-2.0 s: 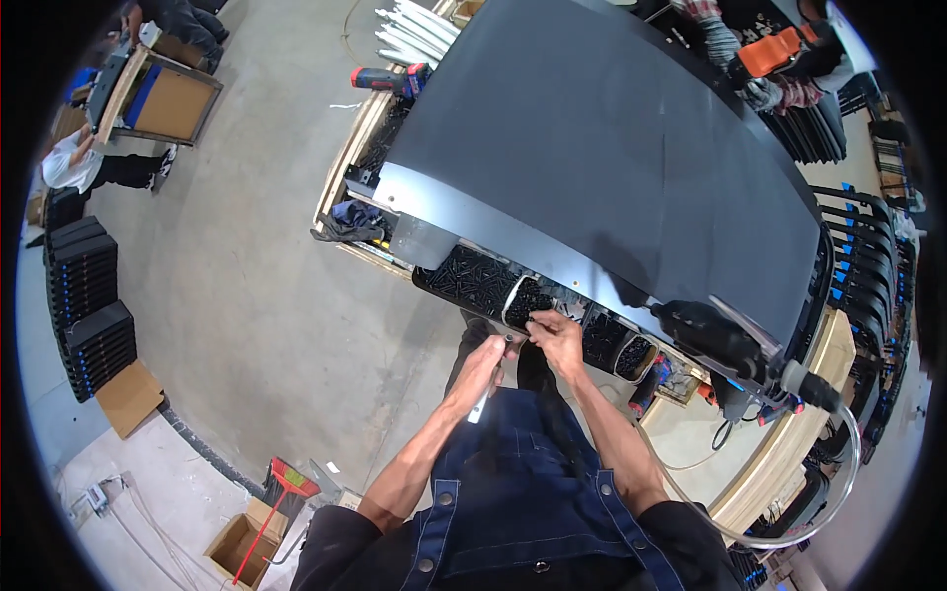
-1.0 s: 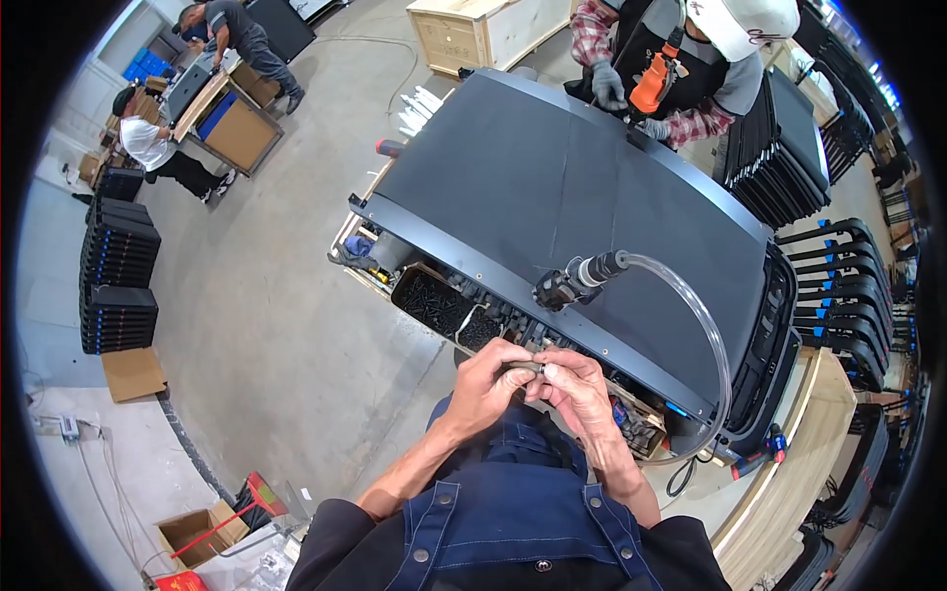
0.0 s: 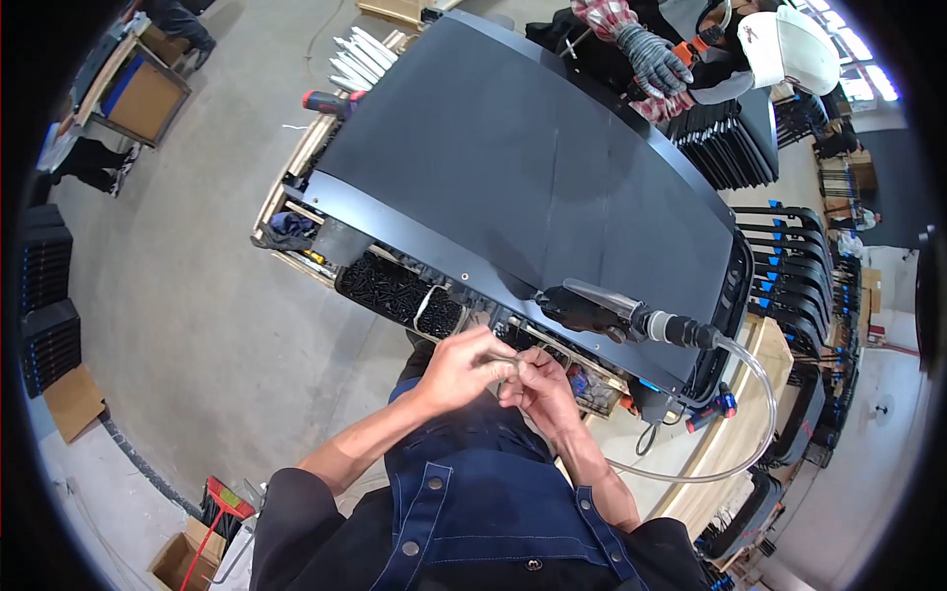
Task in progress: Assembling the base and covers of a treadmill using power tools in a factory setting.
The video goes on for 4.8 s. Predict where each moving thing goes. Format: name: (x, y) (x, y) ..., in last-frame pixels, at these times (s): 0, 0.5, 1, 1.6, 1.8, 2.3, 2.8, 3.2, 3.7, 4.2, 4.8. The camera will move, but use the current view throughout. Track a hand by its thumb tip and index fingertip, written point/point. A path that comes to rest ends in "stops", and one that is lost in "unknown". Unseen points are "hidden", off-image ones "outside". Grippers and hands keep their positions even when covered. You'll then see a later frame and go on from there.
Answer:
black pneumatic driver with clear hose: (607, 313) (599, 307) (590, 290) (583, 295) (582, 297) (577, 301) (581, 298) (572, 282) (632, 301) (675, 491) (650, 417)
flat silver wrench: (503, 359) (495, 360) (494, 349) (509, 350) (510, 348) (509, 339) (511, 332) (472, 320) hidden hidden hidden
left hand: (508, 367)/(508, 356) (526, 301)/(522, 309) (529, 297)/(517, 305) (536, 293)/(531, 302) (533, 293)/(527, 298) (533, 294)/(533, 286) (528, 300)/(533, 299) (465, 306)/(462, 296) (401, 285)/(400, 278) (464, 281)/(470, 276) (451, 261)/(451, 264)
right hand: (526, 364)/(518, 362) (581, 343)/(619, 258) (573, 322)/(599, 254) (567, 313)/(588, 256) (570, 311)/(590, 255) (567, 322)/(590, 275) (562, 320)/(591, 243) (542, 285)/(572, 248) (615, 296)/(664, 263) (684, 476)/(680, 482) (637, 414)/(646, 414)

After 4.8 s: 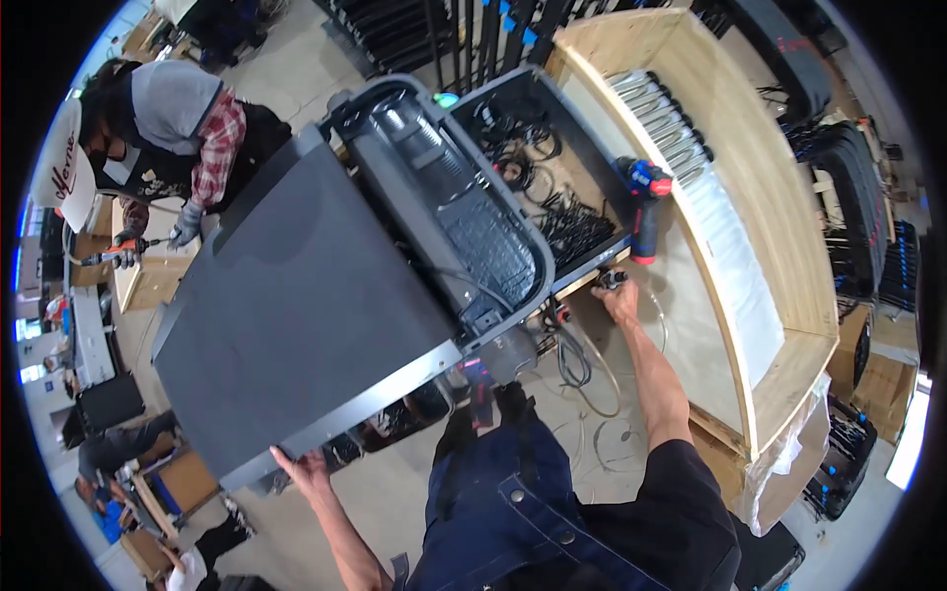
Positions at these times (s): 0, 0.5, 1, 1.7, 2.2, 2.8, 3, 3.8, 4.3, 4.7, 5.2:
orange pneumatic screwdriver: (556, 312) (556, 312) (568, 316) (622, 349) (617, 429) (585, 541) (497, 559) (511, 446) (506, 407) (402, 372) (428, 342)
handful of small screws: hidden hidden hidden hidden (399, 414) (391, 425) (383, 447) (410, 459) (464, 377) (472, 402) (441, 439)
left hand: (273, 446)/(284, 437) (268, 448)/(279, 437) (353, 462)/(365, 460) (420, 404)/(402, 405) (394, 411)/(389, 402) (381, 419)/(387, 407) (370, 439)/(383, 432) (402, 457)/(417, 455) (441, 351)/(463, 352) (459, 383)/(477, 373) (430, 436)/(445, 422)
right hand: (595, 292)/(606, 276) (571, 409)/(564, 408) (561, 324)/(566, 312) (612, 343)/(612, 340) (625, 422)/(625, 413) (572, 577)/(603, 528) (452, 587)/(498, 533) (491, 457)/(505, 414) (454, 418)/(470, 381) (373, 407)/(350, 377) (389, 390)/(372, 367)

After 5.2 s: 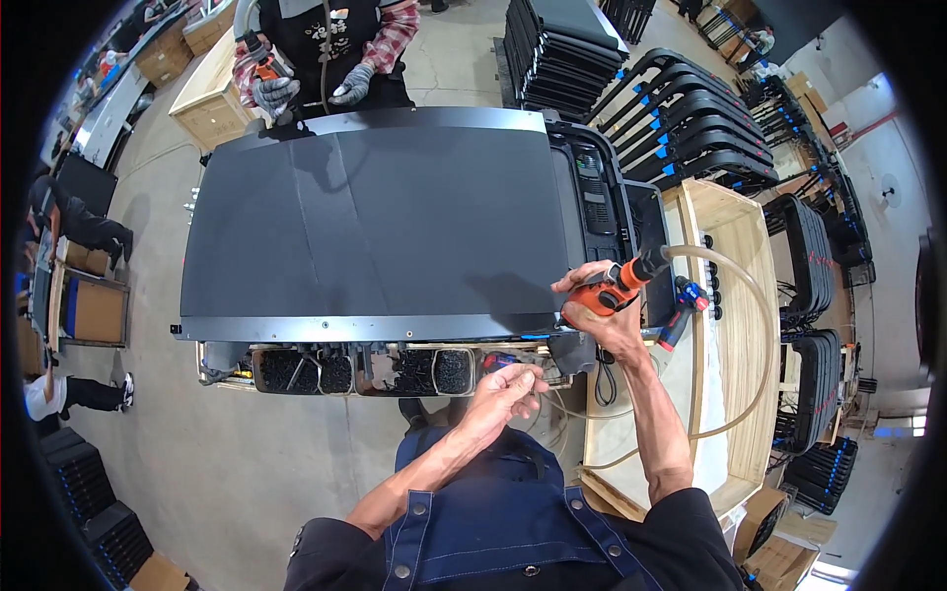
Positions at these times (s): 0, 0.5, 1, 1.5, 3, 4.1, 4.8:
orange pneumatic screwdriver: (607, 291) (620, 306) (611, 352) (532, 344) (422, 311) (324, 350) (221, 324)
handful of small screws: (533, 384) (504, 375) (479, 383) (438, 367) (399, 394) (319, 374) (311, 372)
left hand: (531, 375)/(541, 373) (500, 365)/(507, 355) (466, 366)/(478, 364) (426, 344)/(437, 346) (396, 386)/(415, 405) (306, 359)/(317, 358) (303, 368)/(310, 363)
right hand: (568, 306)/(577, 279) (590, 317)/(601, 278) (603, 353)/(616, 312) (509, 349)/(535, 304) (391, 323)/(391, 300) (305, 358)/(319, 310) (223, 344)/(205, 322)

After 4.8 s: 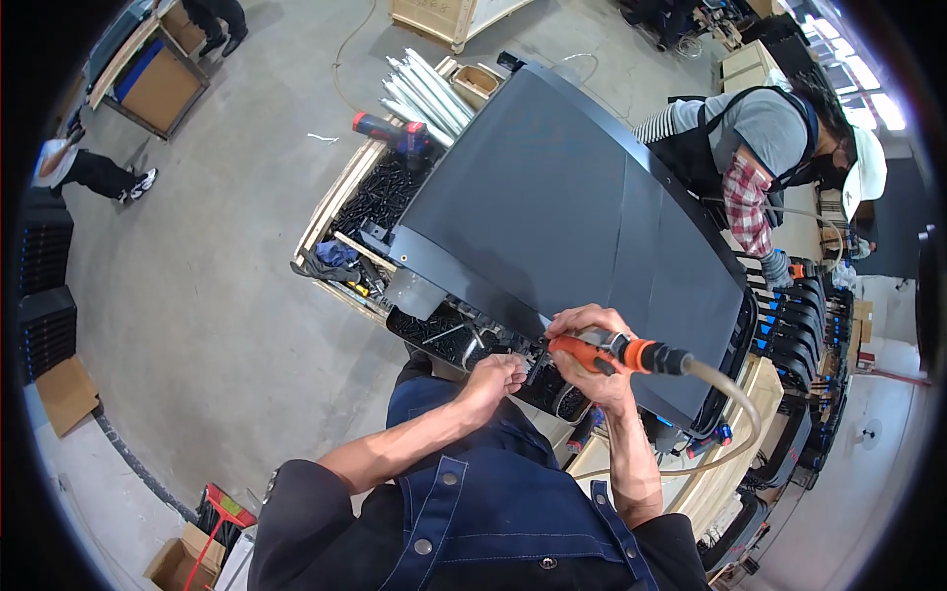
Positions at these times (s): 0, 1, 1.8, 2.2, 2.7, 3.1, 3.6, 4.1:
orange pneumatic screwdriver: (599, 352) (650, 375) (489, 270) (426, 245) (405, 246) (595, 377) (627, 488) (605, 440)
handful of small screws: (519, 371) (508, 381) (428, 269) hidden hidden hidden hidden hidden
left hand: (512, 363)/(521, 361) (498, 383)/(508, 375) (418, 258)/(438, 264) (444, 299)/(458, 322) (447, 314)/(459, 345) (480, 359)/(479, 367) (516, 373)/(516, 370) (487, 352)/(486, 350)
right hand: (553, 353)/(566, 329) (650, 378)/(660, 339) (452, 266)/(485, 229) (387, 258)/(388, 225) (377, 265)/(374, 226) (565, 366)/(605, 343) (629, 478)/(631, 481) (603, 439)/(610, 432)

